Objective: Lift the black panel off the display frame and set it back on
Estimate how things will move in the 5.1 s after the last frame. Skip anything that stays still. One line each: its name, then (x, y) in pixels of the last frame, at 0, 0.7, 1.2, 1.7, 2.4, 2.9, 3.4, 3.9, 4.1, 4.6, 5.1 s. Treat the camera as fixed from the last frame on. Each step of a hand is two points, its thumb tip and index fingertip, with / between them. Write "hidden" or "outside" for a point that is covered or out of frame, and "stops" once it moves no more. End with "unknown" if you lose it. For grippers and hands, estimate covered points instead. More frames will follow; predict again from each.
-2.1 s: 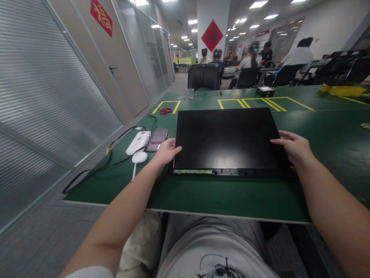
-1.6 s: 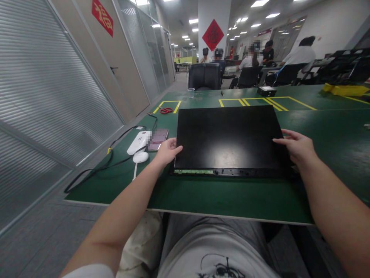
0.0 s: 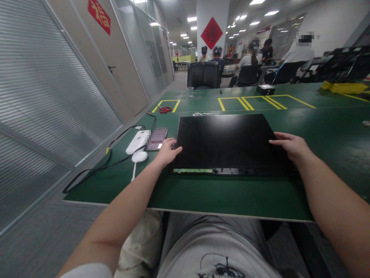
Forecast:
left hand: (182, 149)/(181, 144) (181, 149)/(181, 146) (181, 150)/(180, 146) (182, 150)/(180, 147) (181, 150)/(181, 147) (178, 149)/(177, 145) (174, 149)/(176, 147) (174, 149)/(176, 148) (174, 149)/(176, 148) (172, 148)/(174, 148) (174, 142)/(171, 140)

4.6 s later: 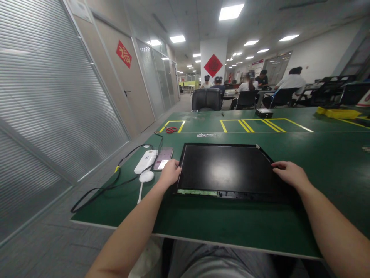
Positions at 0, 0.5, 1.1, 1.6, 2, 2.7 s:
black flat panel: (225, 167) (223, 165) (221, 164) (223, 166) (224, 165) (227, 159)
left hand: (177, 168)/(180, 168) (180, 163)/(177, 161) (184, 159)/(183, 158) (190, 163)/(185, 164) (191, 165)/(186, 164) (188, 159)/(183, 158)
right hand: (273, 169)/(271, 167) (273, 169)/(270, 166) (272, 168)/(269, 166) (272, 168)/(269, 166) (272, 168)/(270, 166) (277, 159)/(273, 159)

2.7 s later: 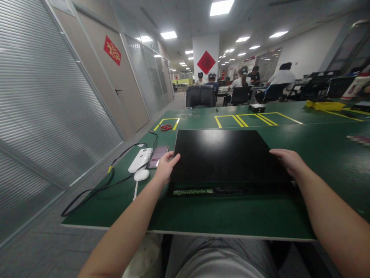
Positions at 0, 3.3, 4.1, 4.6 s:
black flat panel: (222, 154) hidden hidden (256, 138)
left hand: (183, 154)/(179, 154) (186, 166)/(187, 164) (185, 166)/(187, 163) (184, 159)/(183, 158)

